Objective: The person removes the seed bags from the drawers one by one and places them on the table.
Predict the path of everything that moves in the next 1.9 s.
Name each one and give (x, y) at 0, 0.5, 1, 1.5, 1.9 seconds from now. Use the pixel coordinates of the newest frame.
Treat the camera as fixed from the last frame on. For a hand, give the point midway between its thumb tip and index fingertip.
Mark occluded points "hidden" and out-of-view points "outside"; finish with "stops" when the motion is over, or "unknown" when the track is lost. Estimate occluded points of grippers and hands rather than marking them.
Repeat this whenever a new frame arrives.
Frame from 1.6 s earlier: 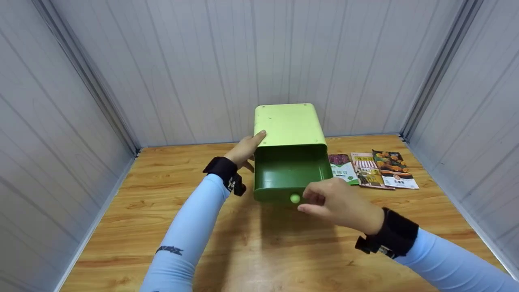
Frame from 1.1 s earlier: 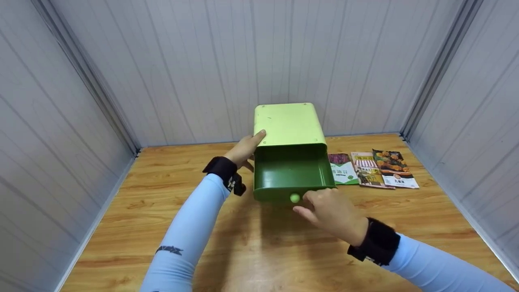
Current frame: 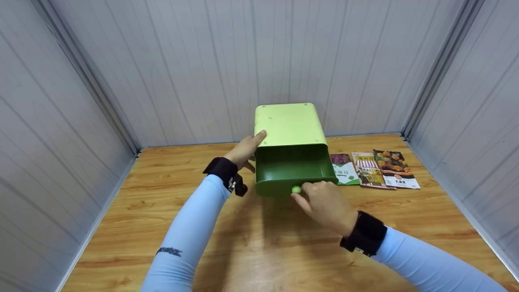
green drawer with round knob: (296, 181) (294, 168) (292, 160) (291, 155) (291, 153)
right hand: (297, 196) (295, 181) (292, 170) (291, 165) (290, 162)

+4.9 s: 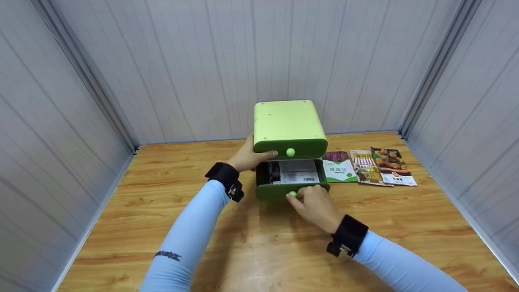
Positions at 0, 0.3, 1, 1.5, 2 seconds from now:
green drawer with round knob: (292, 187) (292, 194) (292, 203) stops
right hand: (292, 201) (292, 208) (292, 220) (293, 219) (304, 188)

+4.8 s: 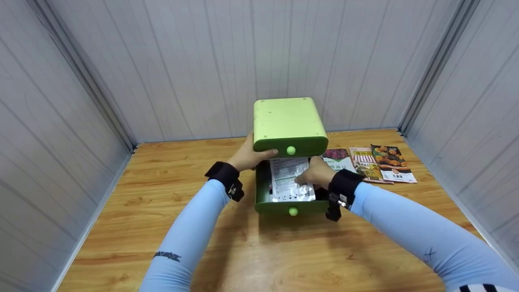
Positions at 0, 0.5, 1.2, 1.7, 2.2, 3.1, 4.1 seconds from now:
white printed seed packet: (291, 179) (295, 179) (300, 178) (301, 174) (301, 180) (306, 190) (302, 188)
left hand: (266, 137) (267, 138) (267, 137) (267, 138) (267, 138) (258, 165) (289, 172)
right hand: (299, 171) (302, 173) (310, 169) (308, 165) (306, 173) (309, 180) (303, 175)

